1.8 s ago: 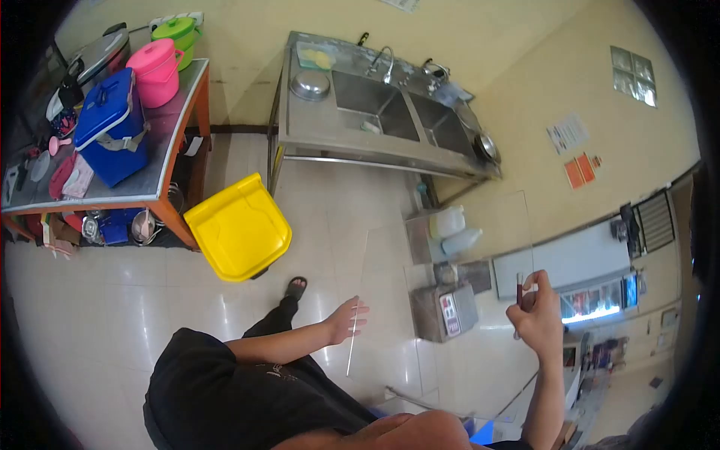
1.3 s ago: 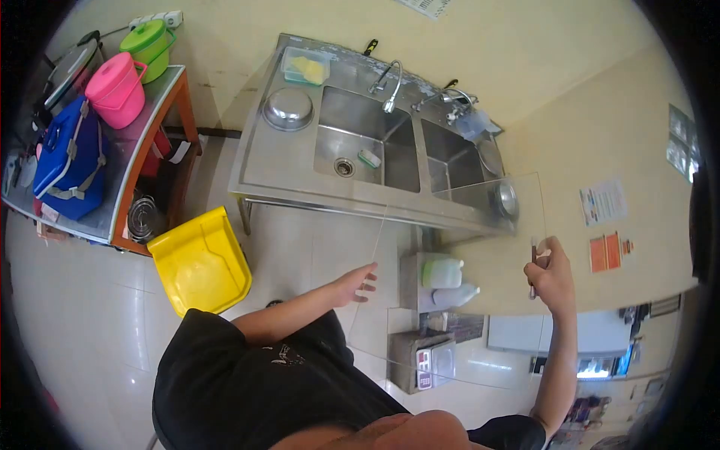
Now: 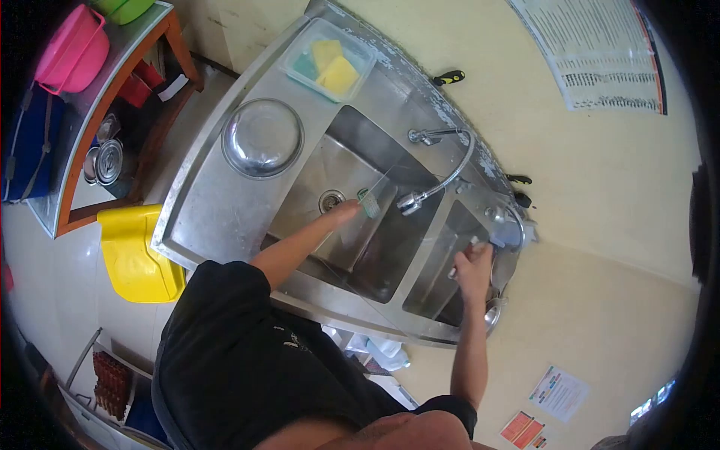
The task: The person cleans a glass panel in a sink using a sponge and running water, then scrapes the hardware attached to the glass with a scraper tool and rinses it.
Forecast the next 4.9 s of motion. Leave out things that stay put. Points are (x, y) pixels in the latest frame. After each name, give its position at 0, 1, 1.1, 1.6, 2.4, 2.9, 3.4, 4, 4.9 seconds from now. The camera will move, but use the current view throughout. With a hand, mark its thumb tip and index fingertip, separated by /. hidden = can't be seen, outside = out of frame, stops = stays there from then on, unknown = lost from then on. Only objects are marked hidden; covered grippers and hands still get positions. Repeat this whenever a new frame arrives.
clear glass panel with handle: (411, 247) (362, 251) (361, 251) (336, 236) (332, 214) (329, 198) (331, 196) (325, 198) (322, 193)
left hand: (363, 207)/(362, 203) (392, 213)/(391, 210) (389, 211)/(383, 207) (347, 190)/(340, 175) (345, 192)/(338, 176) (343, 191)/(333, 175) (342, 191)/(333, 175) (341, 188)/(332, 176) (332, 184)/(323, 174)
right hand: (460, 253)/(473, 250) (364, 212)/(377, 200) (357, 212)/(368, 200) (328, 209)/(332, 191) (481, 174)/(486, 167) (351, 90)/(359, 90) (341, 87)/(341, 91) (328, 99)/(327, 78) (333, 64)/(333, 56)

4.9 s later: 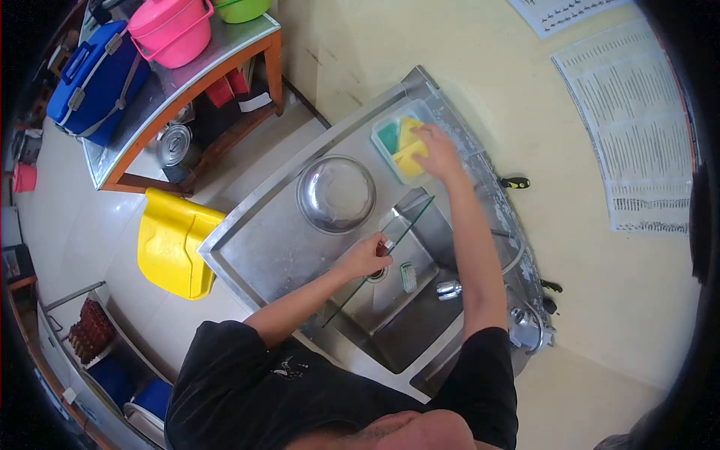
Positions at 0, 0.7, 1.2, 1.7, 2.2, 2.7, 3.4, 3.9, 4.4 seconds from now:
clear glass panel with handle: (378, 264) (369, 274) (384, 273) (385, 284) (389, 280) (403, 272) (410, 272) (403, 281) (387, 282)
yellow sponge: (413, 157) (421, 258) (397, 226) (400, 244) (387, 246) (397, 257) (382, 262) (357, 277) (440, 201)
left hand: (390, 259)/(383, 246) (394, 253)/(383, 245) (398, 265)/(396, 248) (401, 274)/(395, 257) (403, 270)/(399, 257) (410, 272)/(408, 257) (405, 277)/(411, 258) (402, 275)/(403, 256) (394, 278)/(397, 257)
right hand: (420, 147)/(422, 139) (426, 263)/(437, 261) (406, 238)/(401, 229) (411, 255)/(415, 240) (394, 248)/(393, 238) (412, 270)/(421, 253) (397, 273)/(401, 258) (363, 290)/(364, 280) (459, 222)/(466, 204)

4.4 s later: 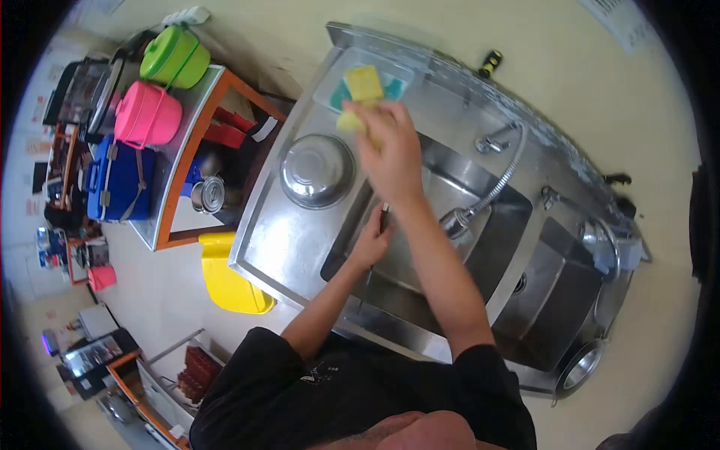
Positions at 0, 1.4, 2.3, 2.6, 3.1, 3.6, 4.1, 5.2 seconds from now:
clear glass panel with handle: (388, 236) (403, 234) (426, 233) (426, 236) (420, 233) (420, 230) (415, 225) (407, 290)
yellow sponge: (358, 124) hidden hidden (387, 277) (444, 176) (422, 222) (406, 252) (508, 290)
left hand: (394, 230)/(390, 206) (398, 220)/(396, 207) (417, 221)/(412, 210) (416, 220)/(411, 207) (407, 224)/(409, 210) (404, 245)/(410, 216) (404, 233)/(409, 206) (409, 311)/(424, 296)
right hand: (364, 133)/(353, 109) (405, 227)/(406, 210) (406, 248)/(405, 248) (380, 279)/(384, 272) (428, 183)/(440, 161) (436, 183)/(442, 174) (407, 252)/(405, 249) (504, 306)/(514, 292)

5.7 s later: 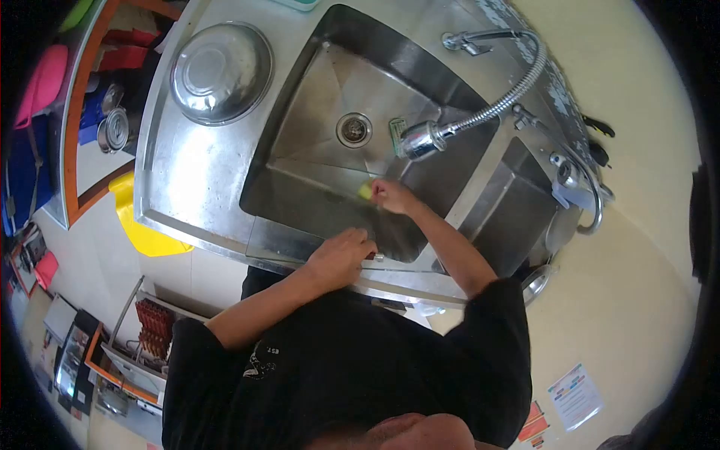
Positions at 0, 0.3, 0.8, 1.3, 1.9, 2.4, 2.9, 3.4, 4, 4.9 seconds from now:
clear glass panel with handle: (343, 225) (336, 225) (324, 225) (319, 237) (319, 244) (318, 249) (343, 247) (344, 238) (340, 240) (349, 232)
yellow sponge: (368, 192) (299, 201) (260, 184) (257, 206) (235, 242) (312, 199) (395, 258) (354, 175) (362, 244) (264, 3)
left hand: (359, 266)/(370, 254) (350, 267)/(364, 255) (349, 268)/(363, 259) (345, 276)/(358, 267) (342, 277)/(358, 270) (342, 280)/(357, 272) (338, 278)/(349, 268) (339, 277)/(349, 266) (348, 275)/(355, 264) (357, 260)/(366, 250)
right hand: (373, 202)/(371, 197) (309, 213)/(298, 200) (267, 198)/(259, 183) (267, 231)/(261, 224) (257, 268)/(254, 268) (314, 229)/(307, 220) (399, 285)/(401, 279) (354, 192)/(351, 182) (376, 268)/(367, 259) (579, 159)/(602, 129)

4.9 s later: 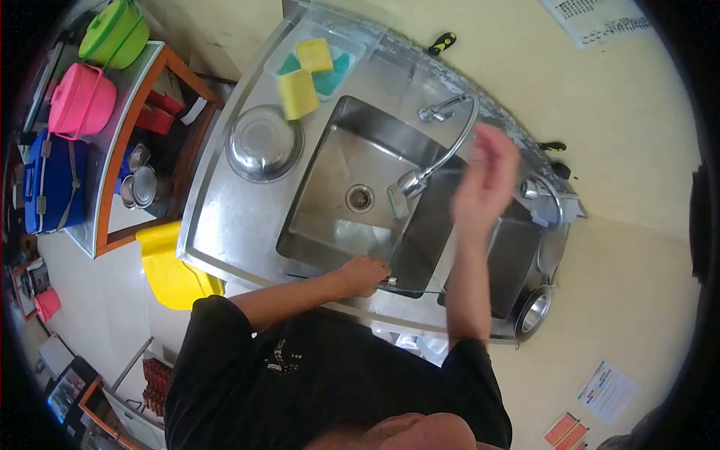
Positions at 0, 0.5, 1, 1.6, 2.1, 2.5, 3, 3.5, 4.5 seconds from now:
clear glass panel with handle: (366, 264) (384, 218) (377, 205) (365, 196) (358, 184) (362, 196) (363, 203) (367, 203) (379, 211)
yellow sponge: (297, 93) (259, 95) stops
flexible chrome spray faucet: (412, 183) (412, 183) (412, 183) (409, 180) (405, 156) (397, 137) (408, 171) (408, 168) (409, 176)
left hand: (374, 286)/(380, 277) (396, 225)/(396, 216) (384, 202)/(386, 194) (384, 175)/(373, 173) (367, 166)/(355, 170) (350, 187)/(347, 191) (349, 187)/(348, 190) (352, 191)/(351, 195) (371, 190)/(380, 206)
right hand: (478, 148)/(482, 129) (455, 121)/(456, 109) (444, 125)/(442, 120) (414, 172)/(418, 168) (411, 152)/(414, 151) (402, 134)/(404, 134) (415, 163)/(418, 162) (399, 174)/(402, 166) (370, 214)/(390, 196)

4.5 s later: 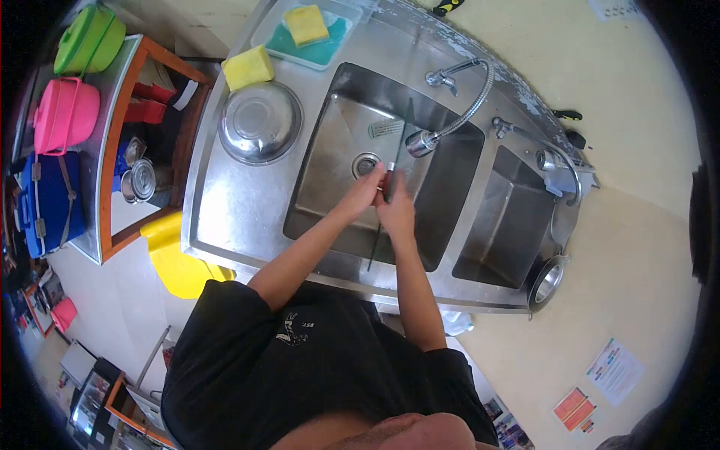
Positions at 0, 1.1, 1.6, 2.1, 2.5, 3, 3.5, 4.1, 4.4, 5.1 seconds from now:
flexible chrome spray faucet: (421, 143) (421, 143) (421, 143) (422, 154) (408, 155) stops
left hand: (379, 164)/(390, 179) (404, 192)/(410, 166) (389, 154)/(398, 150) (441, 164)/(441, 136) (381, 196)/(383, 182) (409, 225)/(410, 201) (369, 165)/(369, 149) (417, 177)/(424, 168) (417, 172)/(419, 163) (383, 163)/(380, 155)
right hand: (380, 189)/(400, 169) (417, 193)/(430, 178) (416, 191)/(427, 175) (415, 190)/(424, 181) (422, 201)/(431, 188) (417, 192)/(422, 182) (424, 180)/(428, 170) (409, 174)/(418, 164) (406, 178)/(415, 169) (386, 176)/(393, 154)

